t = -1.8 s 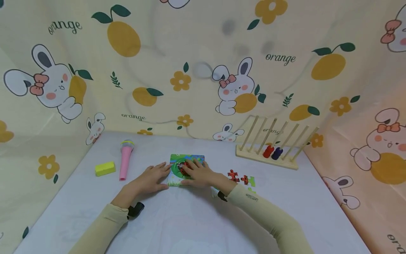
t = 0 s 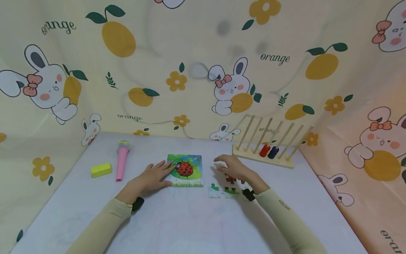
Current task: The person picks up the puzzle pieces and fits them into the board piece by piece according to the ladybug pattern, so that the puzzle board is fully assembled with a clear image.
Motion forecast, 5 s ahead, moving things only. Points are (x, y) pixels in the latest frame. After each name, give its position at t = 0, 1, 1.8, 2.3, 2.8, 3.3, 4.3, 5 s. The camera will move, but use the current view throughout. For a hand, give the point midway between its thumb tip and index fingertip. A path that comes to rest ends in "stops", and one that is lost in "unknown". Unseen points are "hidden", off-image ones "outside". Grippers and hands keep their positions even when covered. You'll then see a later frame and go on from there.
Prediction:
red spotted puzzle piece: (231, 179) (229, 175) (230, 174) (231, 174) (232, 173) (207, 168) (184, 167) (183, 167)
right hand: (219, 166) (230, 173) (230, 175) (231, 175) (231, 177) (208, 168) (185, 166) (184, 168)

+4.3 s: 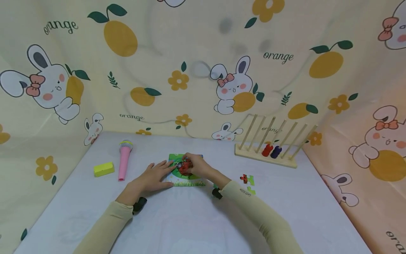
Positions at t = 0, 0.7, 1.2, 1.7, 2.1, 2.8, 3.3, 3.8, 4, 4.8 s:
right hand: (187, 166) (186, 168) (186, 168) (186, 169) (187, 169) (186, 169) (186, 169) (186, 170) (187, 175) unknown

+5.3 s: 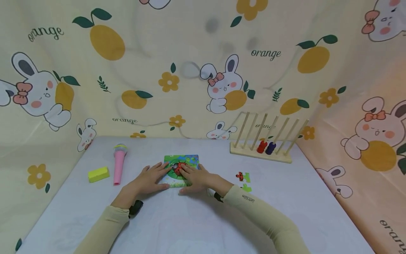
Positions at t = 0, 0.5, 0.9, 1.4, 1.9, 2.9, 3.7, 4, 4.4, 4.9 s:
red and green puzzle piece: (243, 177) (243, 177) (242, 177) (242, 176) (243, 176) (232, 169) (191, 166) stops

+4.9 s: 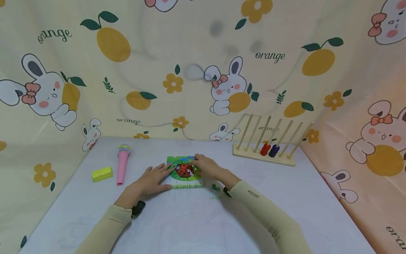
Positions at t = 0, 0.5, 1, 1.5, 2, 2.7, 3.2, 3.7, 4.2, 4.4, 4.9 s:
right hand: (195, 171) (195, 171) (196, 171) (195, 171) (195, 170) (192, 182) unknown

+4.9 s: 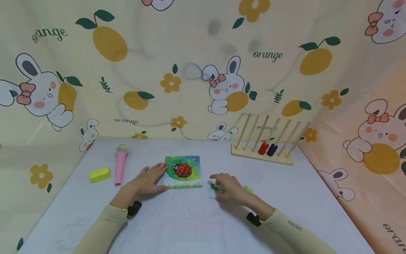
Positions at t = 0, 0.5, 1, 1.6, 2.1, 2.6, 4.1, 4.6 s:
white and green corner puzzle piece: (213, 191) (213, 191) (213, 191) (208, 193) (181, 180) (173, 179) stops
right hand: (217, 187) (216, 187) (218, 189) (212, 187) (187, 176) (177, 173) (175, 178) (175, 179)

